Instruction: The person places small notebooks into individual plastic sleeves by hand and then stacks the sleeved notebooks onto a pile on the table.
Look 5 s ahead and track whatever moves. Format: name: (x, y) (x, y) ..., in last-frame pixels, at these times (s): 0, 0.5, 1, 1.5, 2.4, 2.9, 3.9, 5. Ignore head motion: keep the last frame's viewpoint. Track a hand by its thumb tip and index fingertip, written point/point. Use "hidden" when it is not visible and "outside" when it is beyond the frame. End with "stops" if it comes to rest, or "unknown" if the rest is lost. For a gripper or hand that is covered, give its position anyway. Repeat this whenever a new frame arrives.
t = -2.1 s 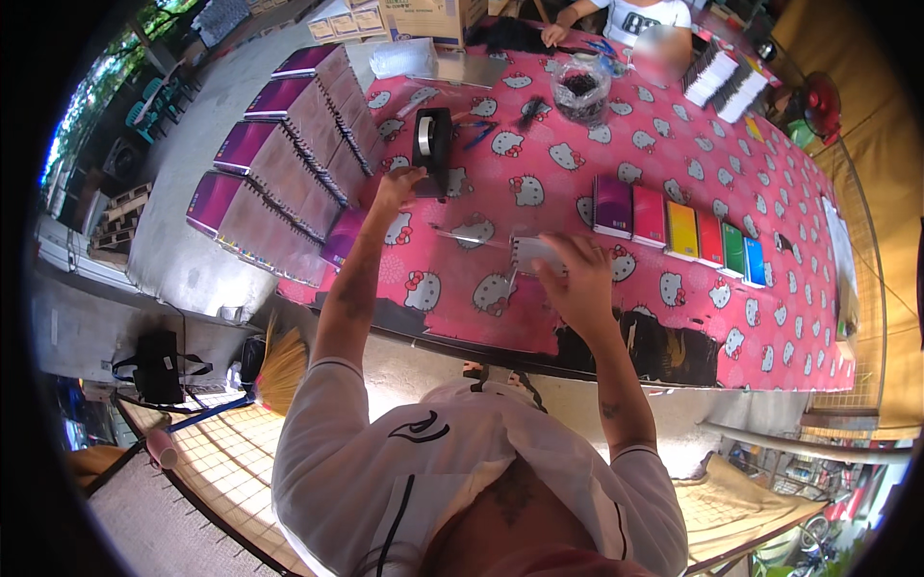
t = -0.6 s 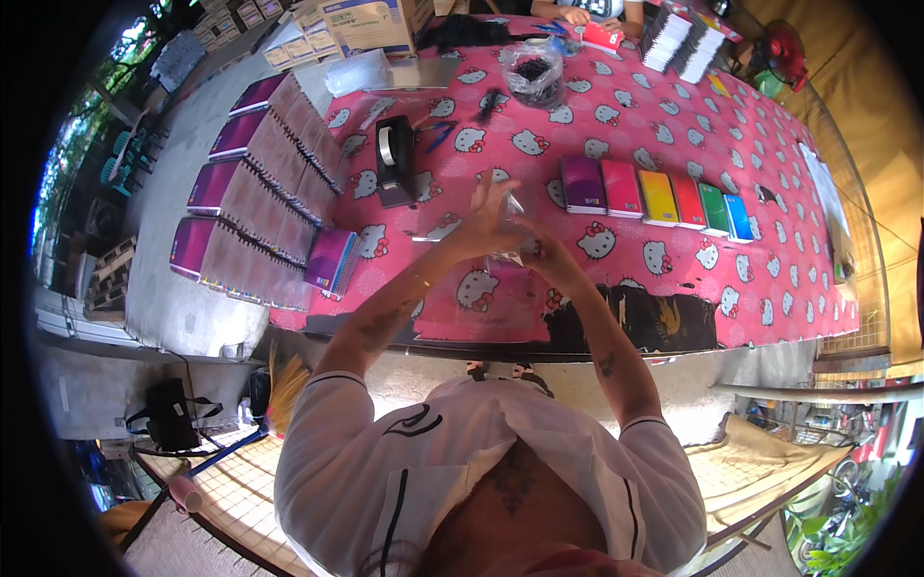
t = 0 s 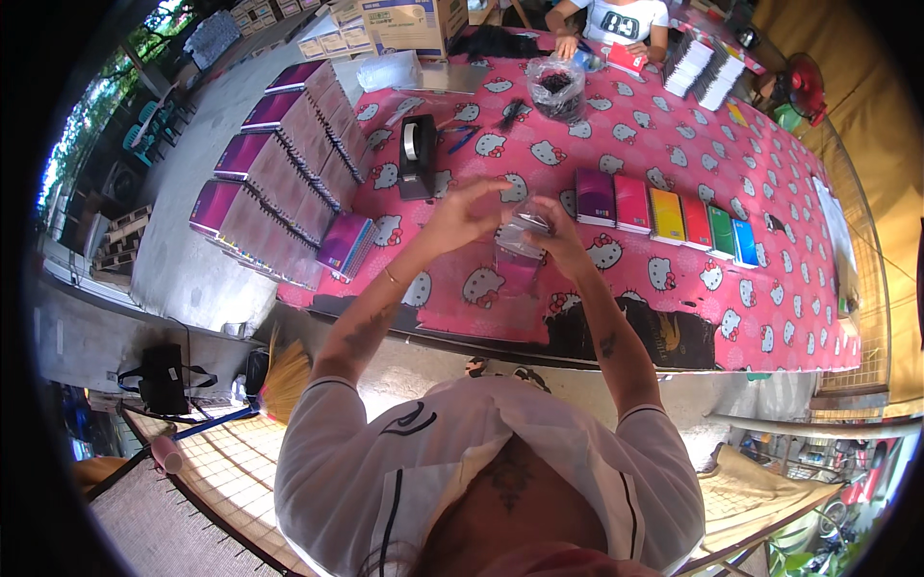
plastic-wrapped notebook bundle with purple cover: (521, 242) (522, 250) (518, 252) (523, 249) (521, 248) (513, 245) (369, 232) (377, 230)
left hand: (509, 228)/(514, 191) (516, 234)/(524, 212) (515, 246)/(518, 234) (497, 213)/(492, 191) (466, 207)/(465, 202) (506, 223)/(512, 221) (389, 256)/(373, 217) (682, 268)/(695, 244)
right hand: (526, 235)/(535, 198) (526, 239)/(530, 203) (532, 253)/(534, 229) (534, 244)/(540, 222) (532, 243)/(540, 219) (522, 238)/(532, 211) (486, 282)/(481, 261) (738, 274)/(745, 250)

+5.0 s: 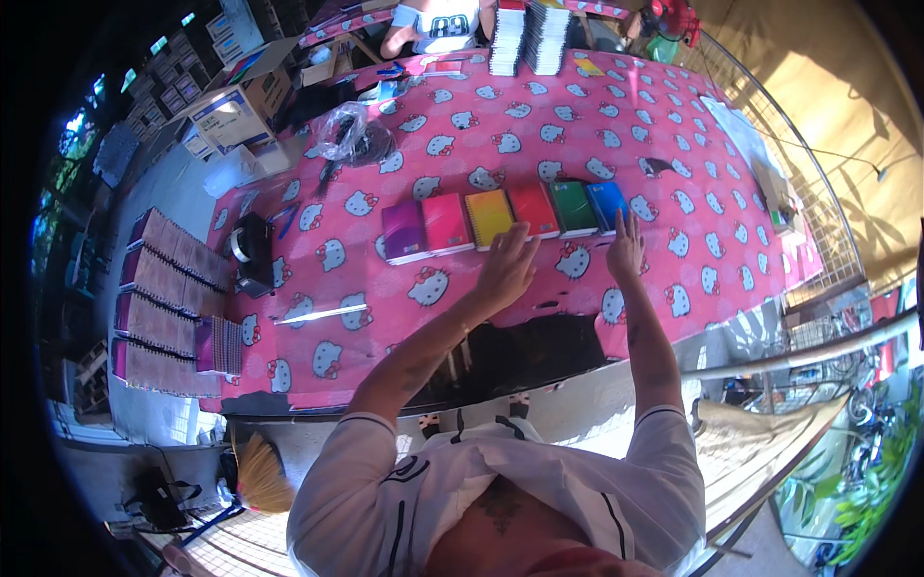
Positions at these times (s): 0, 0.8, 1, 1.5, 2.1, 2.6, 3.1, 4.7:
bundle of multicolored spiral notebooks: hidden (564, 298) (564, 298) (564, 298) (564, 298) (550, 300) (547, 306) (527, 340)
left hand: (528, 267)/(532, 236) (456, 252)/(457, 229) (441, 262)/(445, 235) (546, 242)/(551, 220) (559, 261)/(545, 259) (539, 244)/(530, 233) (412, 259)/(414, 239) (504, 364)/(520, 337)
right hand: (619, 240)/(619, 211) (508, 246)/(497, 225) (531, 254)/(523, 240) (591, 238)/(581, 221) (611, 234)/(607, 213) (577, 282)/(565, 278) (606, 295)/(598, 282) (546, 305)/(527, 300)

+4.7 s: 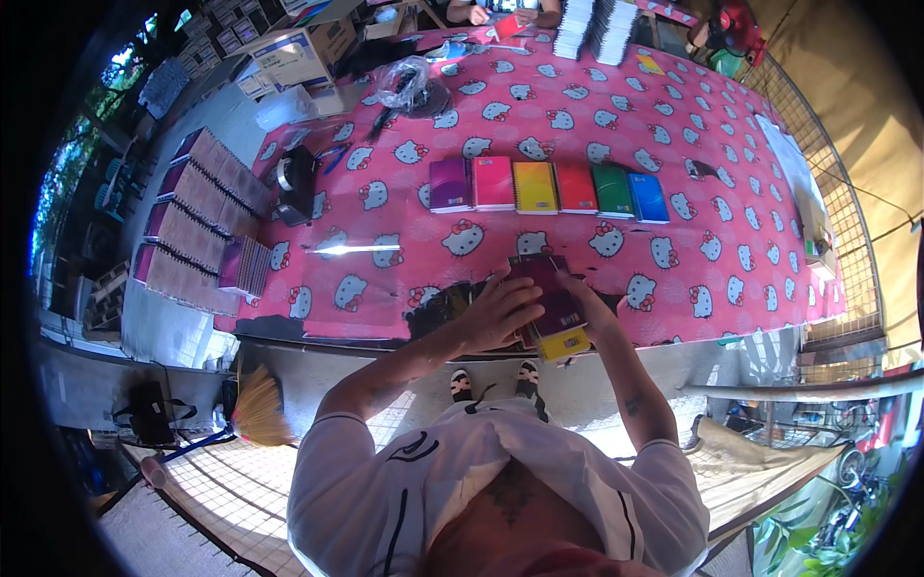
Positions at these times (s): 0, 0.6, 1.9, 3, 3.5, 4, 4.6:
bundle of multicolored spiral notebooks: (549, 304) (517, 288) (353, 255) (362, 246) stops
clear plastic wrapping sheet: (355, 267) (355, 267) (355, 267) (357, 285) (355, 287) (351, 287) (348, 259)
left hand: (522, 324)/(543, 297) (519, 315)/(502, 268) (337, 241)/(342, 248) (336, 306)/(335, 300) (334, 301)/(338, 296) (335, 295)/(336, 290) (319, 259)/(325, 254)
right hand: (573, 273)/(556, 266) (501, 312)/(537, 264) (395, 283)/(396, 237) (396, 304)/(391, 296) (386, 301)/(382, 295) (387, 303)/(384, 295) (342, 285)/(343, 255)

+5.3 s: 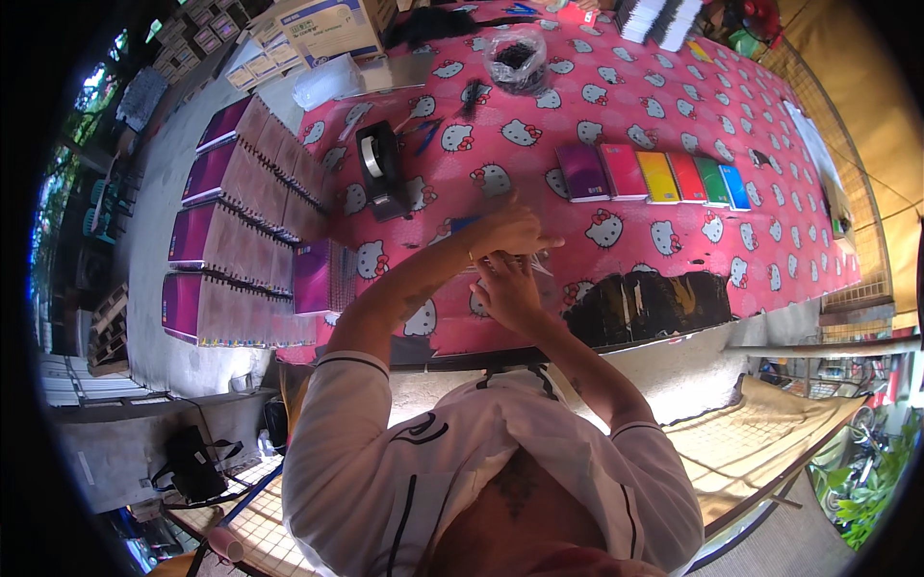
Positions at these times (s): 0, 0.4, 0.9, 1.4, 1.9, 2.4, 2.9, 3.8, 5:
clear plastic wrapping sheet: (500, 254) (490, 244) (492, 241) (493, 231) (495, 228) (487, 243) (480, 244) (482, 243) (491, 233)
left hand: (555, 245)/(527, 245) (485, 192)/(483, 188) (479, 185)/(479, 180) (485, 189)/(485, 182) (489, 216)/(492, 208) (483, 252)/(487, 239) (493, 259)/(491, 236) (379, 215)/(373, 224) (428, 240)/(417, 224)
right hand: (474, 287)/(476, 256) (475, 286)/(473, 252) (480, 285)/(476, 253) (483, 285)/(477, 252) (484, 282)/(478, 249) (491, 272)/(493, 234) (503, 267)/(500, 240) (508, 267)/(504, 248) (517, 233)/(508, 197)

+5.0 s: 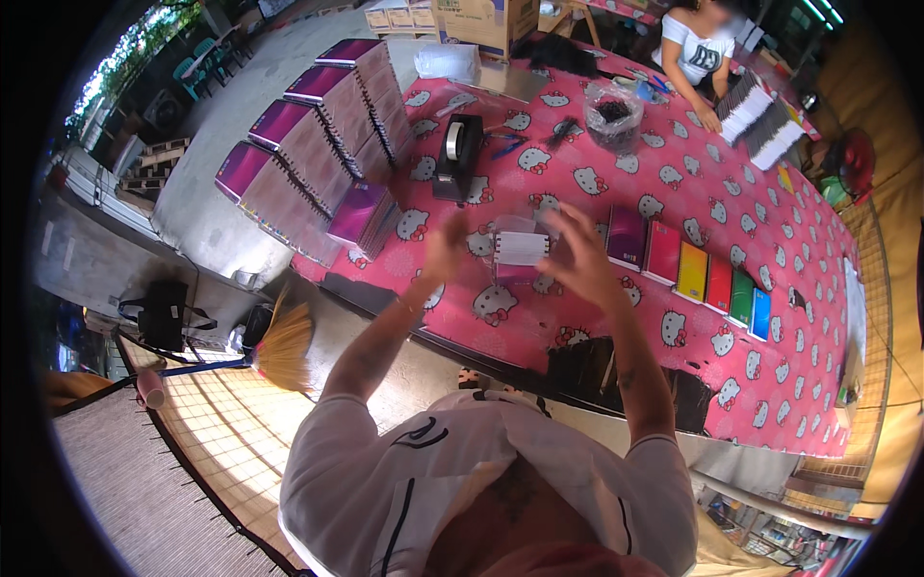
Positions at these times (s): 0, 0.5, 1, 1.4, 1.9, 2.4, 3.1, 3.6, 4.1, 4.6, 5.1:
clear plastic wrapping sheet: (521, 245) (514, 236) (512, 243) (517, 252) (520, 249) (517, 255) (518, 250) (521, 250) (526, 250) (538, 250) (537, 263)
left hand: (468, 230)/(466, 212) (435, 186)/(437, 189) (494, 236)/(510, 222) (519, 236)/(526, 234) (516, 236)/(521, 207) (502, 256)/(514, 240) (447, 167)/(445, 174) (489, 200)/(483, 194) (541, 225)/(538, 208) (512, 273)/(500, 238) (471, 197)/(474, 187)
right hand: (543, 256)/(549, 221) (500, 260)/(506, 240) (495, 255)/(501, 234) (531, 250)/(530, 239) (525, 241)/(528, 207) (528, 263)/(525, 245) (531, 246)/(546, 222) (534, 247)/(548, 223) (537, 246)/(553, 223) (544, 275)/(534, 259) (560, 248)/(575, 231)

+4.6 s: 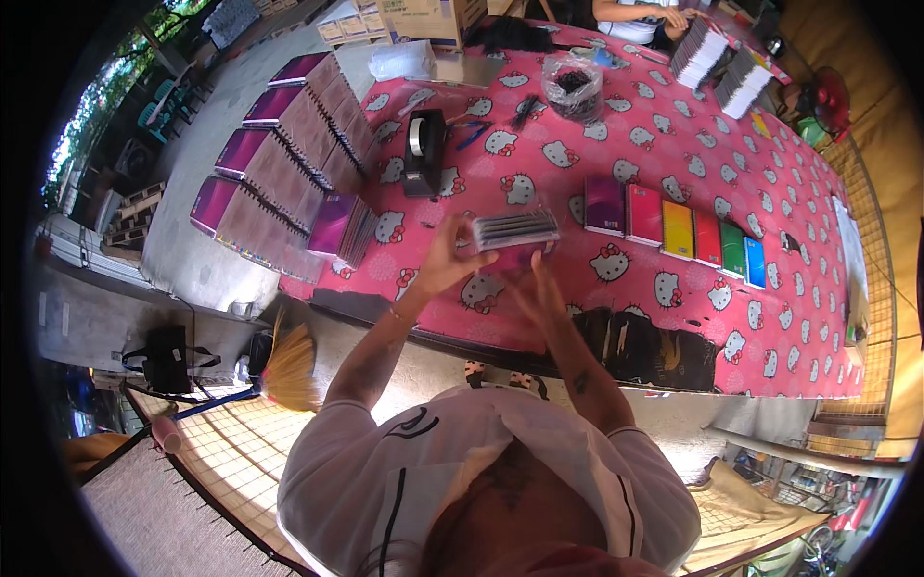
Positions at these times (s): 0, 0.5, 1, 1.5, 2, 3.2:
clear plastic wrapping sheet: (514, 232) (513, 245) (499, 246) (496, 246) (512, 251) (519, 246)
left hand: (493, 259)/(476, 227) (440, 192)/(442, 182) (409, 190)/(410, 185) (478, 230)/(491, 221) (519, 237)/(534, 217) (514, 239)/(509, 227)
right hand: (526, 256)/(514, 242) (533, 227)/(546, 207) (488, 256)/(495, 233) (499, 241)/(504, 225) (525, 246)/(520, 231) (522, 248)/(533, 218)

